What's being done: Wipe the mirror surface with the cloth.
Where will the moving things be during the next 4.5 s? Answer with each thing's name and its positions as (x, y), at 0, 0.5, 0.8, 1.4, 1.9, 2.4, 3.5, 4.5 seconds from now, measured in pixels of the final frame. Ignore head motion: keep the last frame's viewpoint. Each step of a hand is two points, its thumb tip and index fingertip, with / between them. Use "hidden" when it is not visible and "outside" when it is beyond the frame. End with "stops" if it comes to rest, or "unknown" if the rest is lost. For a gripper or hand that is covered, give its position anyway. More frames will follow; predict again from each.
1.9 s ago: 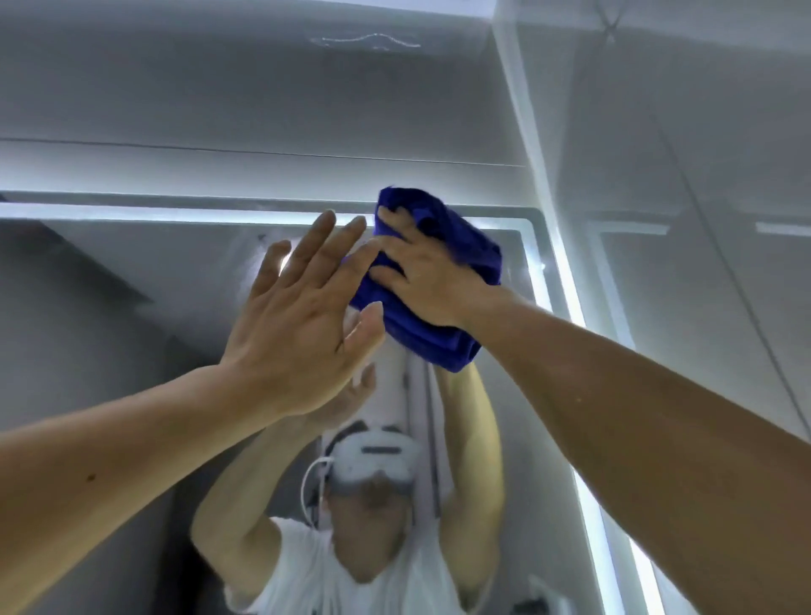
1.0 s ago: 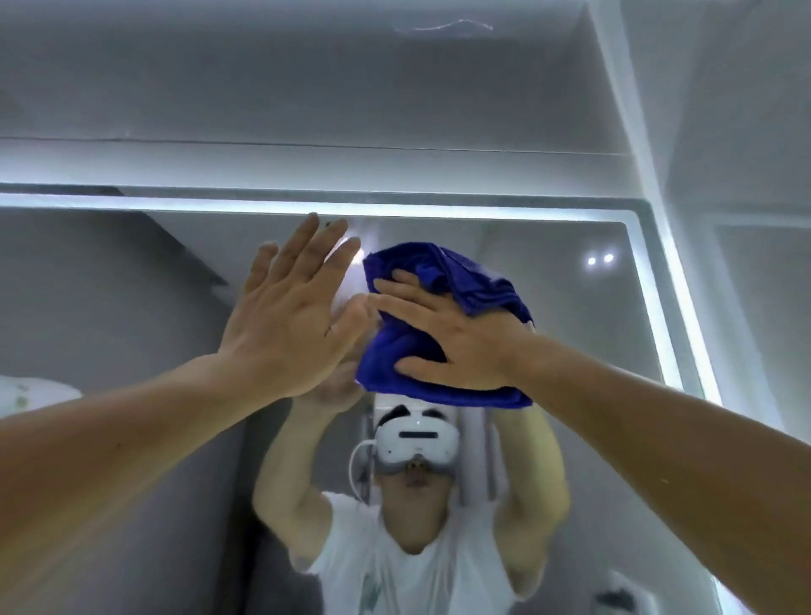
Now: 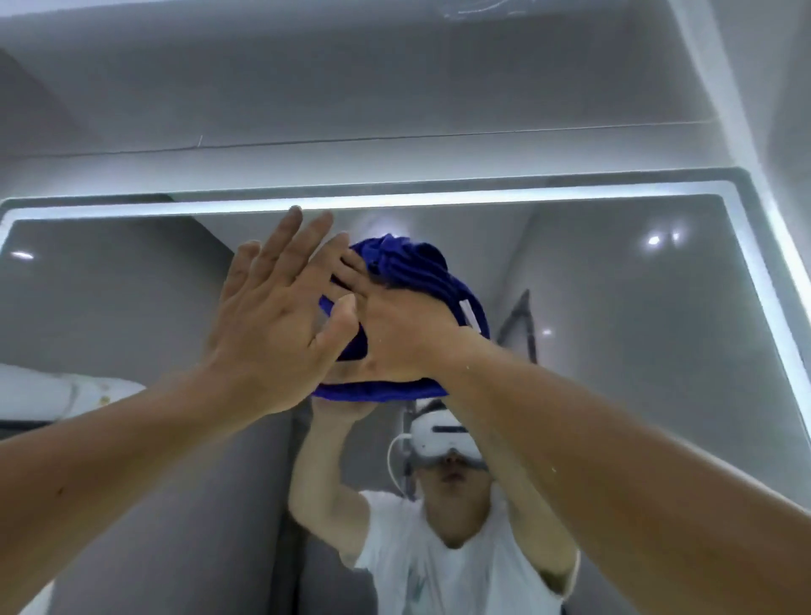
blue cloth: (405, 311) (664, 292) (548, 356) (688, 291) outside outside (502, 424) (393, 352)
left hand: (348, 292)/(343, 226) (454, 296)/(436, 231) (501, 311)/(480, 248) (520, 351)/(501, 284) (541, 500)/(509, 408) (474, 523)/(452, 419) (247, 445)/(268, 363) (153, 432)/(183, 352)
right hand: (319, 367)/(321, 275) (586, 273)/(606, 229) (476, 401)/(473, 329) (630, 266)/(667, 232) outside/(556, 561) outside/(659, 586) (434, 399)/(472, 342) (326, 321)/(365, 275)

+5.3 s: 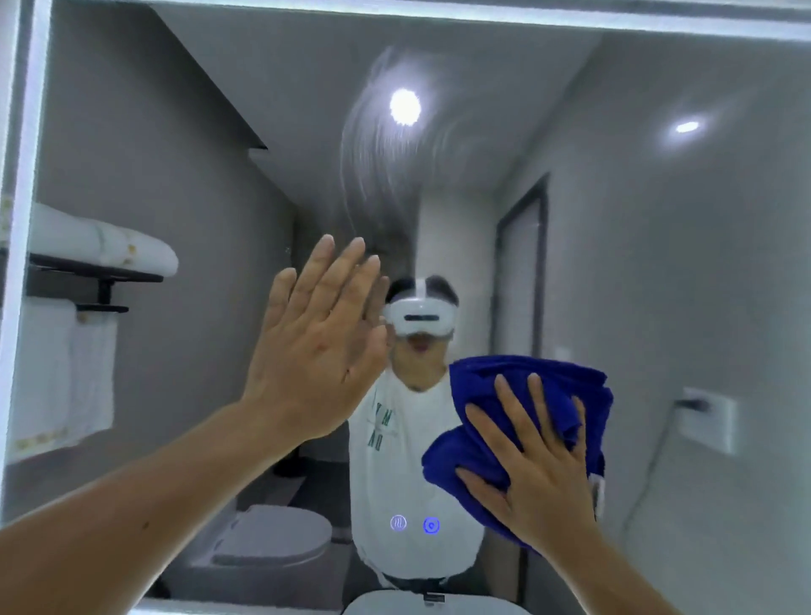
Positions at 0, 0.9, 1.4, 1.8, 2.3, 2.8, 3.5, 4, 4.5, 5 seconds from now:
blue cloth: (522, 437) (542, 448) (698, 450) (594, 499) (726, 444) (630, 482) (534, 371) (517, 205) (596, 252) (421, 281)
left hand: (375, 320)/(366, 259) (427, 393)/(417, 331) (488, 418)/(475, 355) (532, 420)/(516, 354) (572, 408)/(551, 344) (527, 367)/(513, 301) (469, 285)/(460, 221) (412, 252)/(409, 182) (395, 256)/(390, 189) (376, 229)/(370, 160)
right hand: (462, 458)/(475, 402) (475, 456)/(495, 404) (650, 424)/(674, 386) (529, 512)/(548, 455) (662, 409)/(696, 376) (572, 506)/(571, 448) (487, 408)/(474, 352) (459, 176)/(502, 134) (541, 239)/(557, 185) (351, 290)/(356, 234)

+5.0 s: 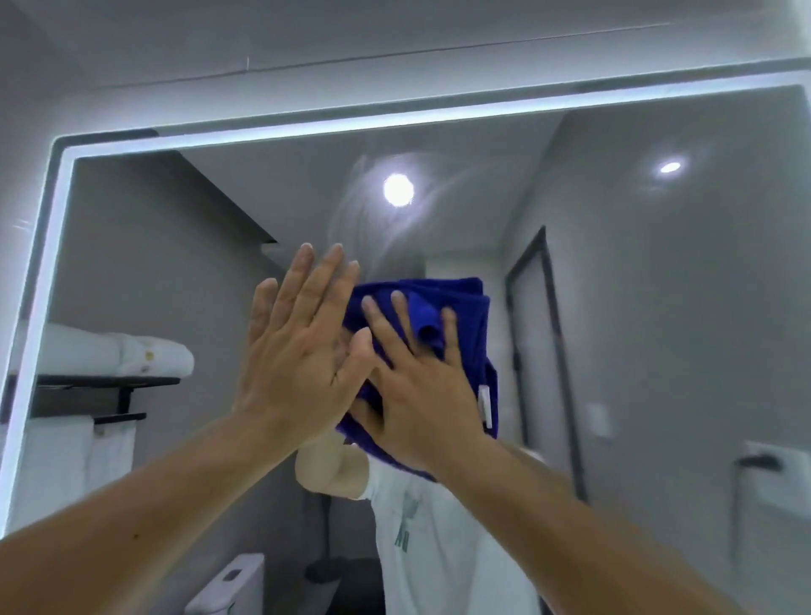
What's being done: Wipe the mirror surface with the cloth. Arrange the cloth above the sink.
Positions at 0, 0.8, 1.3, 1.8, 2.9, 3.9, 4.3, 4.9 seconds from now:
blue cloth: (421, 368) (406, 330) (666, 514) outside hidden hidden hidden hidden
left hand: (361, 328)/(350, 260) (291, 320)/(281, 258) (409, 459)/(389, 384) outside/(592, 547) unknown
right hand: (348, 388)/(349, 328) (341, 351)/(344, 304) (613, 522)/(611, 474) outside unknown

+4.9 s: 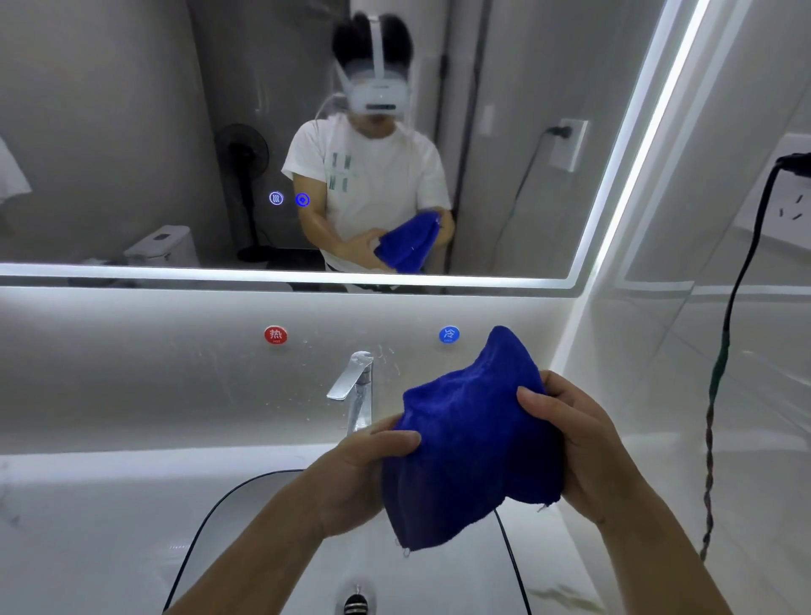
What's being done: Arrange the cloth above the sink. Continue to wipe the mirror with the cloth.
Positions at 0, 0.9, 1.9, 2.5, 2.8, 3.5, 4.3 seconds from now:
blue cloth: (474, 444) (452, 448) (473, 429) (460, 445) (459, 421) (550, 225) (551, 213)
left hand: (427, 444)/(443, 423) (394, 403)/(410, 374) (439, 429)/(418, 417) (463, 457)/(473, 422) (472, 419)/(473, 393) (520, 240)/(526, 223) (489, 181)/(492, 135)
right hand: (511, 402)/(499, 389) (506, 426)/(506, 404) (522, 402)/(525, 378) (492, 367)/(498, 340) (485, 385)/(487, 360) (580, 197)/(593, 184) (523, 209)/(559, 193)

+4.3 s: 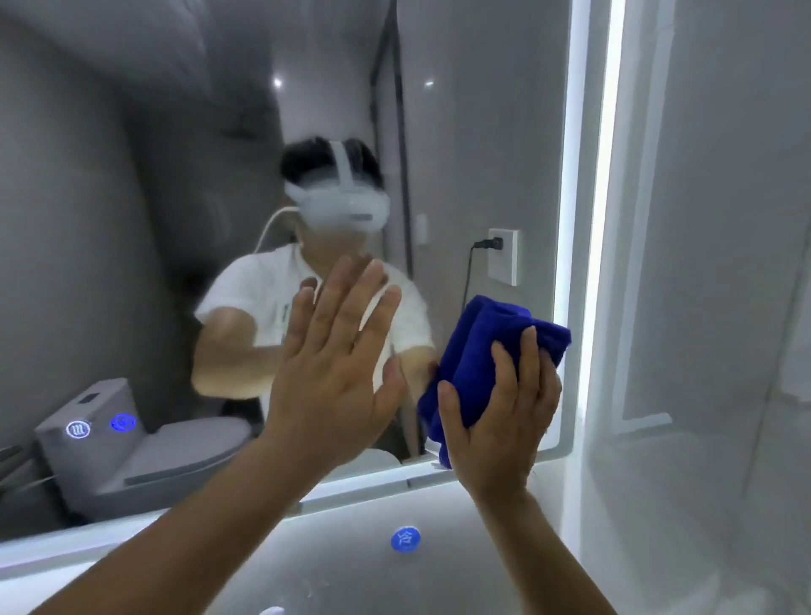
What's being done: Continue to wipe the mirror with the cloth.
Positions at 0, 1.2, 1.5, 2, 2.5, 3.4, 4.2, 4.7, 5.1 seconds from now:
blue cloth: (497, 370) (557, 434) (529, 346) (555, 399) (423, 449) (526, 220) (472, 124) (562, 217) (492, 10)
left hand: (392, 353)/(386, 289) (409, 344)/(401, 270) (422, 322)/(415, 245) (393, 320)/(385, 241) (373, 309)/(359, 228) (391, 221)/(378, 129) (370, 84)/outside (395, 41)/outside outside
right hand: (456, 372)/(501, 340) (523, 458)/(541, 407) (500, 338)/(533, 294) (527, 407)/(545, 357) (410, 487)/(379, 448) (488, 226)/(537, 151) (424, 126)/(478, 36) (530, 215)/(573, 150) (449, 1)/outside

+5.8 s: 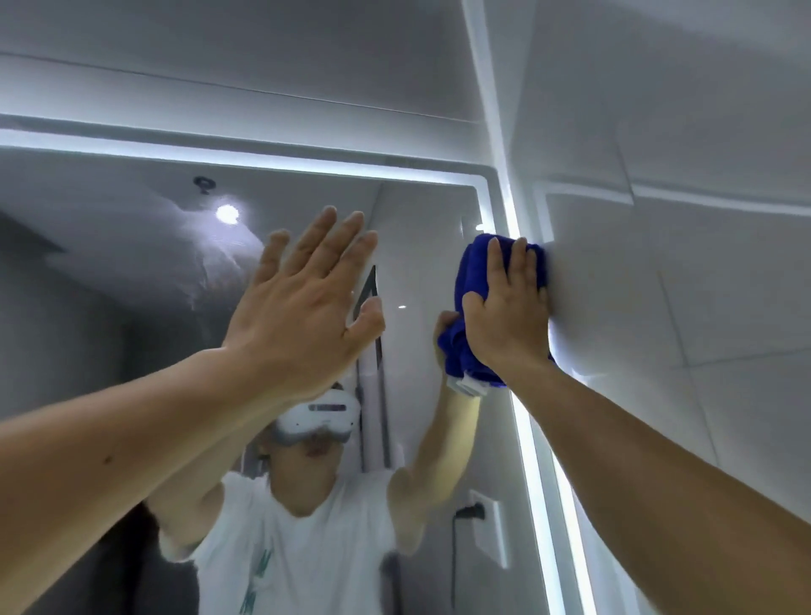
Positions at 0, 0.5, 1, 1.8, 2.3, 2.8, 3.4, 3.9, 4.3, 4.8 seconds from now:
blue cloth: (499, 304) (482, 201) (342, 379) (321, 244) (298, 225) (398, 238) (344, 444) (359, 399) (390, 377) (353, 523)
left hand: (376, 292)/(369, 217) (362, 253)/(352, 185) (336, 214)/(317, 138) (278, 188)/(263, 112) (219, 218)/(214, 140) (233, 279)/(225, 202) (272, 319)/(257, 237) (279, 353)/(260, 273) (259, 401)/(239, 303) (221, 537)/(214, 431)
right hand: (478, 293)/(499, 241) (462, 185)/(469, 140) (340, 428)/(280, 390) (253, 257)/(226, 187) (247, 224)/(240, 164) (375, 240)/(363, 183) (358, 480)/(289, 465) (335, 459)/(292, 400) (388, 407)/(335, 366) (331, 587)/(295, 518)

